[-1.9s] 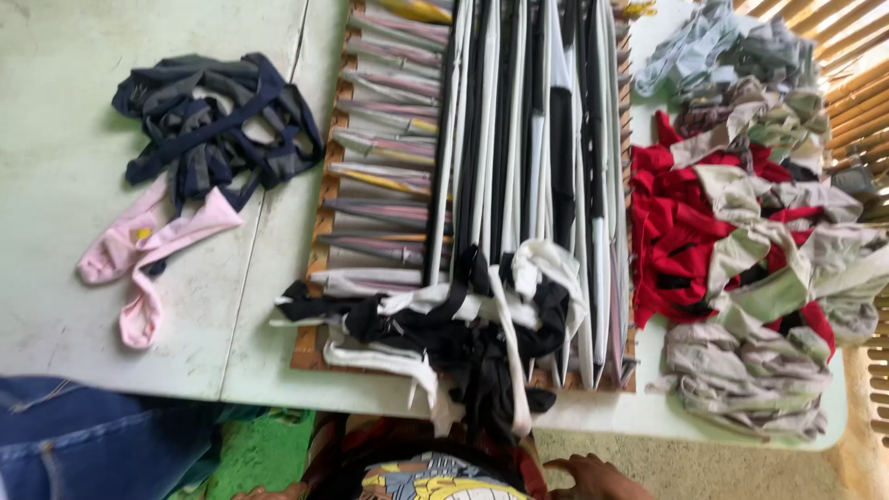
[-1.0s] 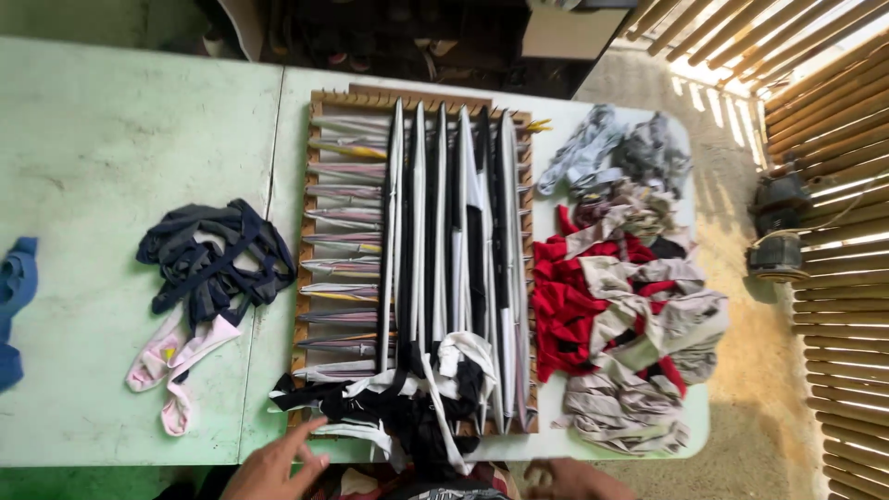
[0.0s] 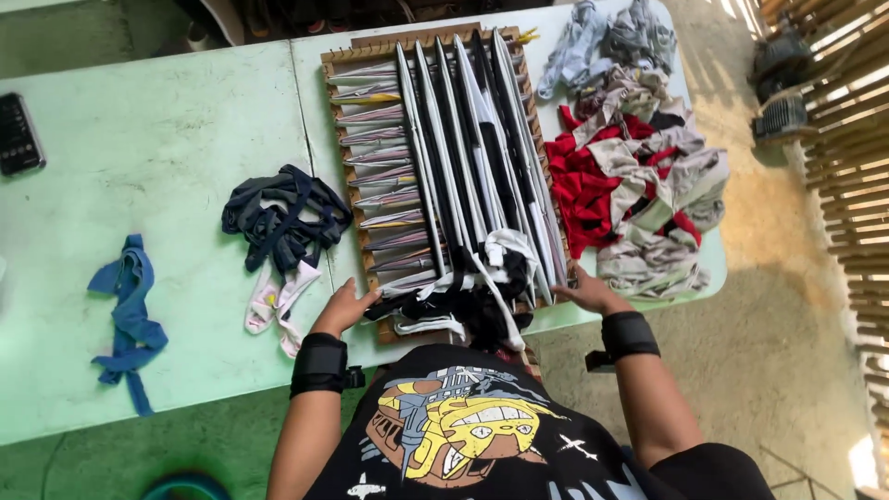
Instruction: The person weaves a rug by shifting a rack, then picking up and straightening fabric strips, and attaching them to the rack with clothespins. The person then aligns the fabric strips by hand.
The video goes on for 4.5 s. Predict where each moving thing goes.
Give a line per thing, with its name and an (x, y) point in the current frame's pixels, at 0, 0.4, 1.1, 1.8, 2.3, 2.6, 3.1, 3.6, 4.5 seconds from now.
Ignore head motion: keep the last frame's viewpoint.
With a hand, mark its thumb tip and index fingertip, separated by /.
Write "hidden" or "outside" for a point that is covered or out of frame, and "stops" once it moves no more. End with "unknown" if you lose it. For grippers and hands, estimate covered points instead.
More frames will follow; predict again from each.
wooden weaving rack: (444, 178) (436, 186) (442, 176) (439, 158) stops
bunch of black and white fabric strips: (465, 296) (465, 296) (465, 296) (468, 275) (466, 251) (462, 248) stops
left hand: (378, 292)/(349, 277) (389, 287)/(360, 275) (391, 278)/(354, 261) (433, 256)/(429, 253) (417, 190)/(406, 183) (416, 186)/(406, 166) (429, 290)/(425, 271) (428, 268)/(424, 255) (414, 184)/(413, 186)
right hand: (551, 290)/(569, 264) (539, 285)/(562, 264) (548, 272)/(560, 250) (494, 267)/(501, 231) (512, 198)/(517, 187) (486, 295)/(471, 267) (488, 226)/(487, 219) (476, 295)/(488, 275) (492, 302)/(515, 272)

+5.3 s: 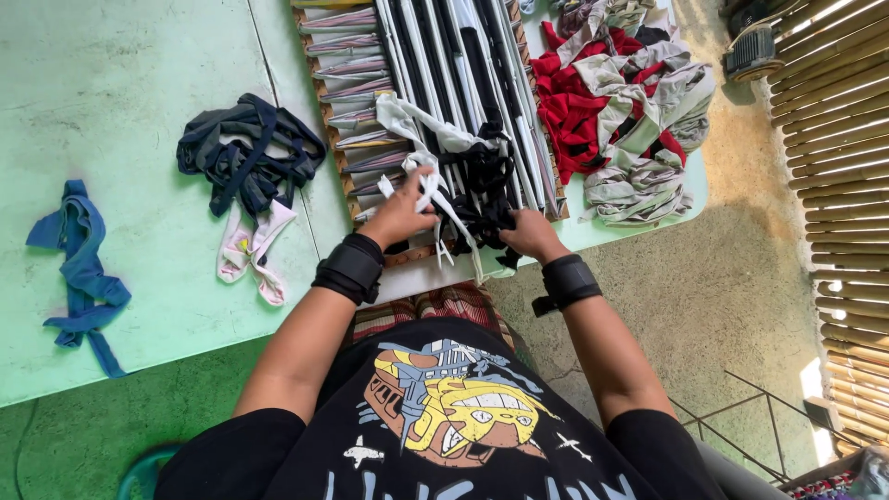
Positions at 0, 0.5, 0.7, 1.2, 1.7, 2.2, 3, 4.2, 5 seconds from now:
bunch of black and white fabric strips: (458, 181) (445, 183) (436, 182) (440, 180) (447, 182) (439, 188) (437, 184) (434, 172) (434, 197)
left hand: (436, 220)/(434, 173) (453, 235)/(444, 239) (420, 195)/(413, 204) (435, 207)/(437, 198) (440, 206)/(446, 213) (461, 236)/(459, 243) (473, 240)/(475, 216) (440, 213)/(436, 189) (422, 224)/(426, 208)
right hand: (504, 234)/(509, 227) (483, 223)/(474, 204) (489, 247)/(476, 223) (502, 233)/(504, 230) (506, 212)/(503, 198) (506, 269)/(499, 262) (484, 264)/(473, 238) (491, 277)/(500, 270) (490, 279)/(495, 277)

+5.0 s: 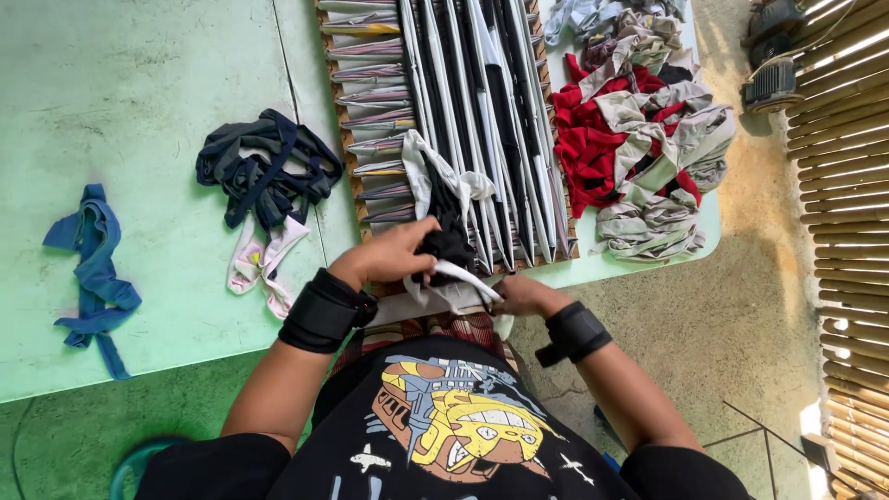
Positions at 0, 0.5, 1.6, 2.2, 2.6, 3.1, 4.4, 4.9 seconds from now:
bunch of black and white fabric strips: (444, 229) (440, 223) (438, 221) (388, 180) (353, 159) (365, 155) (354, 163) (344, 147)
left hand: (434, 263)/(438, 246) (447, 281)/(451, 265) (421, 265)/(425, 258) (349, 164)/(336, 146) (296, 100)/(272, 86) (415, 263)/(430, 236) (269, 172)/(276, 170) (364, 225)/(354, 201)
right hand: (494, 311)/(500, 308) (514, 322)/(517, 325) (496, 326)/(495, 321) (427, 201)/(424, 176) (430, 273)/(434, 237) (433, 266)/(431, 245) (456, 244)/(458, 232) (435, 241)/(438, 232)

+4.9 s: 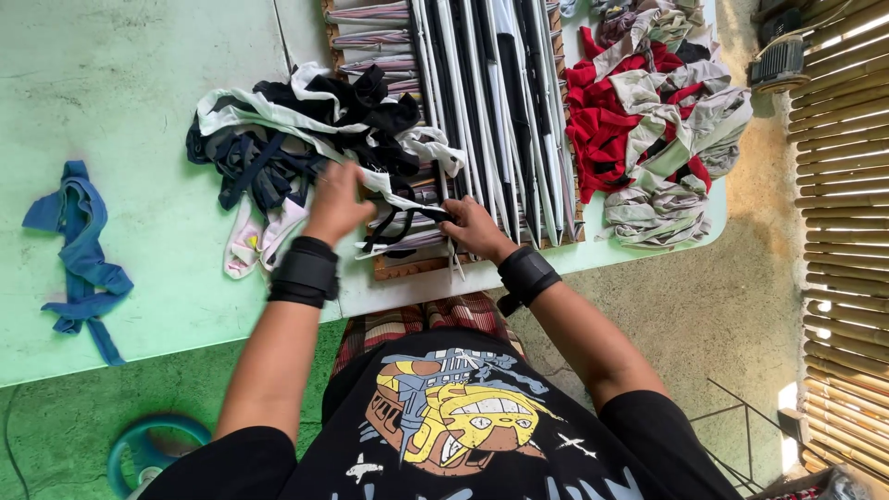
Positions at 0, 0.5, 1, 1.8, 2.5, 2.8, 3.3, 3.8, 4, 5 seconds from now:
bunch of black and white fabric strips: (347, 125) (344, 121) (340, 126) (339, 128) (348, 136) (327, 140) (325, 114) (313, 116) (263, 113) (215, 39)
left hand: (366, 208)/(357, 182) (370, 240)/(365, 233) (311, 219)/(309, 214) (309, 205)/(302, 202) (357, 233)/(352, 226) (242, 177)/(228, 163) (364, 174)/(390, 124) (311, 118)/(301, 100) (220, 105)/(197, 84) (292, 47)/(263, 34)
right hand: (440, 228)/(443, 218) (436, 221)/(443, 215) (427, 222)/(431, 214) (439, 229)/(440, 222) (425, 253)/(426, 244) (428, 237)/(426, 227) (449, 210)/(449, 204) (474, 177)/(476, 177) (470, 168)/(471, 169) (440, 138)/(446, 133)

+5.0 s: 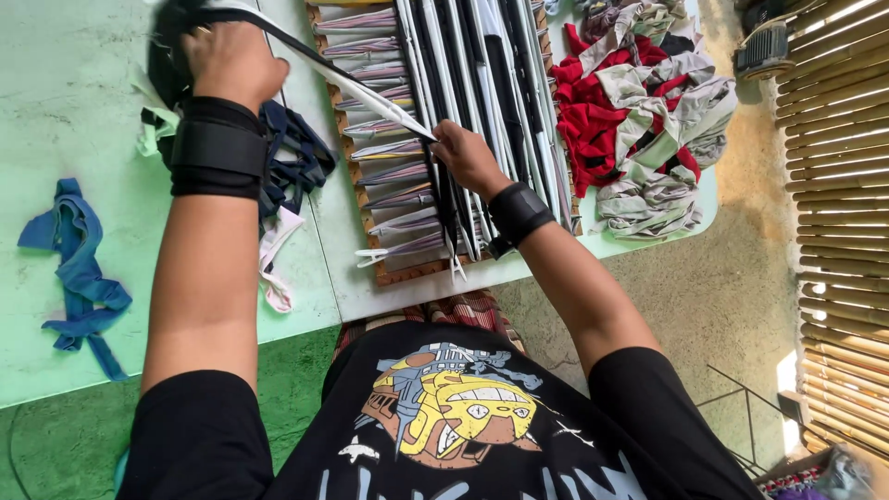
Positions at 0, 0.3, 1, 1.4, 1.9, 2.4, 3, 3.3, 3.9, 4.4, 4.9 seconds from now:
bunch of black and white fabric strips: (208, 62) (260, 115) (259, 117) (258, 114) (257, 96) (224, 90) (161, 95) (189, 15) (207, 59) (197, 44) (195, 24)
left hand: (284, 67)/(255, 55) (385, 171)/(381, 153) (389, 85)/(386, 88) (383, 103)/(342, 55) (400, 98)/(376, 65) (300, 78)/(292, 66) (233, 53)/(240, 63) outside outside outside outside
right hand: (431, 148)/(437, 143) (419, 141)/(422, 146) (430, 185)/(440, 187) (453, 160)/(448, 163) (405, 118)/(398, 117) (372, 16)/outside outside outside outside outside outside

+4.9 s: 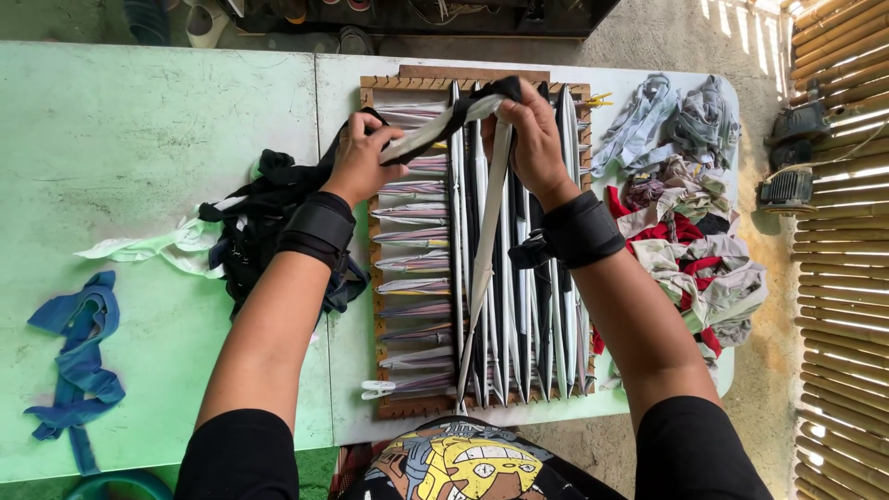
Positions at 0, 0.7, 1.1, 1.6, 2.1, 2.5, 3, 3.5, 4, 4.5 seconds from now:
bunch of black and white fabric strips: (257, 215) (280, 218) (278, 189) (216, 201) (210, 201) (218, 179) (214, 176) (214, 172) (210, 178) (214, 185)
left hand: (402, 169)/(400, 143) (395, 181)/(408, 176) (282, 155)/(276, 150) (270, 196)/(270, 185) (433, 104)/(436, 114) (438, 72)/(435, 75) (424, 66)/(412, 79) (427, 50)/(421, 50) (417, 42)/(412, 42) (421, 66)/(414, 59)
right hand: (509, 100)/(494, 102) (545, 114)/(535, 120) (485, 139)/(481, 140) (393, 128)/(405, 131) (433, 63)/(441, 68) (436, 104)/(436, 115) (438, 49)/(447, 53) (439, 53)/(445, 60) (429, 46)/(444, 58) (428, 57)/(438, 57)

